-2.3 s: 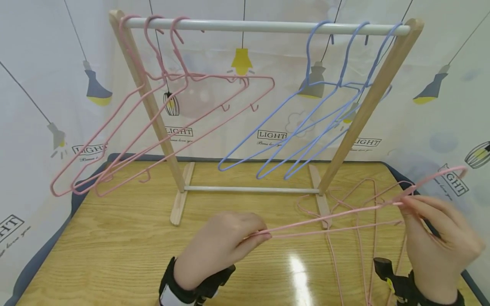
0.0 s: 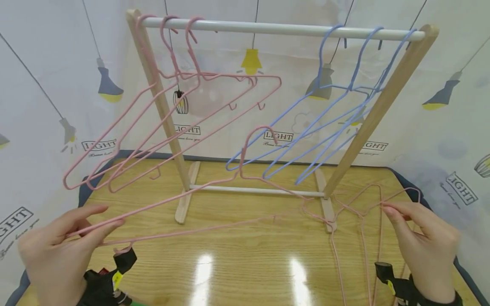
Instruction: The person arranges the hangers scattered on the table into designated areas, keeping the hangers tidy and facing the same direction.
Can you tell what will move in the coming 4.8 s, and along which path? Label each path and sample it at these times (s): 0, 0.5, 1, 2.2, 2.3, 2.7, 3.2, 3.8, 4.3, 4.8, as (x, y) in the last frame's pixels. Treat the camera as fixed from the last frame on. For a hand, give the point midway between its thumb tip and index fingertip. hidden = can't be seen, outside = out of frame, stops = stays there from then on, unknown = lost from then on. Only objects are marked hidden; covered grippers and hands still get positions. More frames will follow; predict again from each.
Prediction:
pink wire hanger: (222, 198) (201, 199) (191, 198) (203, 120) (204, 115) (210, 104) (217, 97) (221, 104) (221, 109) (220, 109)
pink wire hanger: (382, 241) (382, 241) (382, 241) (382, 241) (382, 241) (382, 241) (382, 241) (382, 239) (386, 235) (390, 231)
left hand: (119, 205) (96, 217) (100, 215) (124, 187) (128, 186) (144, 178) (157, 176) (160, 171) (159, 172) (157, 167)
right hand: (377, 200) (375, 201) (376, 202) (380, 202) (381, 201) (379, 195) (365, 207) (356, 219) unknown

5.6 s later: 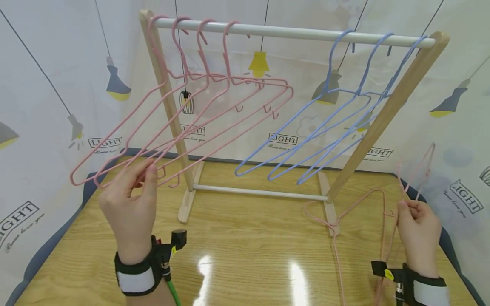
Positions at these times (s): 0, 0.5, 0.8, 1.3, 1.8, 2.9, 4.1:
pink wire hanger: (402, 212) (416, 208) (417, 205) (399, 215) (365, 230) (379, 245) (266, 124)
left hand: (159, 161) (158, 161) (158, 161) (177, 166) (219, 182) (272, 218) (159, 181)
right hand: (396, 199) (407, 196) (404, 197) (376, 201) (353, 214) (364, 217) (397, 233)

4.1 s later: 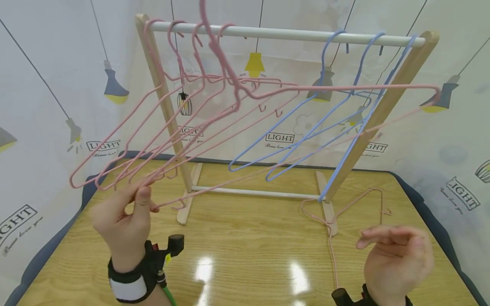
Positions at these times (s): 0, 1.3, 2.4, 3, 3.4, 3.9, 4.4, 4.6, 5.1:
pink wire hanger: (260, 123) (180, 104) (219, 93) (239, 95) (246, 101) (248, 109) stops
left hand: (156, 182) (97, 180) (154, 165) (178, 159) (186, 158) stops

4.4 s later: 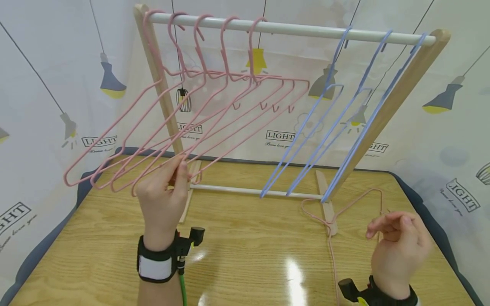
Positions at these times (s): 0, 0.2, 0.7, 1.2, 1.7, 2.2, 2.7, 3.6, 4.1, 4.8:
pink wire hanger: (352, 246) (352, 246) (352, 246) (352, 246) (352, 244) (355, 244) (358, 237) (351, 225) (362, 219) (389, 224)
left hand: (188, 158) (187, 159) (187, 159) (187, 159) (187, 158) (184, 158) (183, 158) (175, 159) (219, 185) (268, 216)
right hand: (386, 212) (379, 204) (341, 199) (322, 216) (321, 222) (323, 225) (333, 217) (347, 204) (364, 202) (410, 210)

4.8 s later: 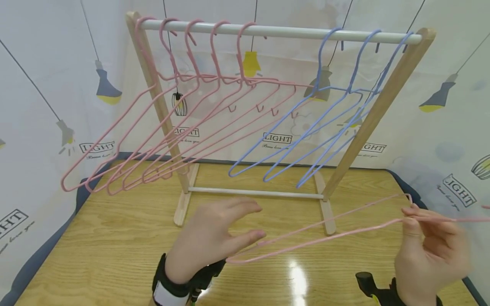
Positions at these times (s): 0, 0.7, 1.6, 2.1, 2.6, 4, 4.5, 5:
pink wire hanger: (375, 221) (374, 222) (367, 235) (343, 222) (302, 209) (181, 107) (162, 103) (187, 100)
left hand: (263, 217) (268, 229) (257, 230) (218, 222) (170, 219) (73, 206) (65, 204) unknown
right hand: (402, 206) (402, 211) (385, 213) (392, 207) (398, 198) (401, 196) stops

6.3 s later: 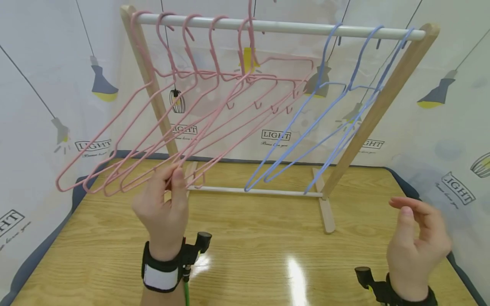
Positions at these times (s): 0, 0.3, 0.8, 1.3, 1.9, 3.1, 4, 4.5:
pink wire hanger: (251, 97) (256, 102) (258, 105) (258, 106) (262, 108) (265, 111) (268, 111) (269, 111)
left hand: (185, 167) (191, 164) (195, 163) (193, 163) (195, 165) (197, 166) (200, 165) (205, 169)
right hand: (394, 196) (375, 187) (341, 160) (328, 155) (332, 157) stops

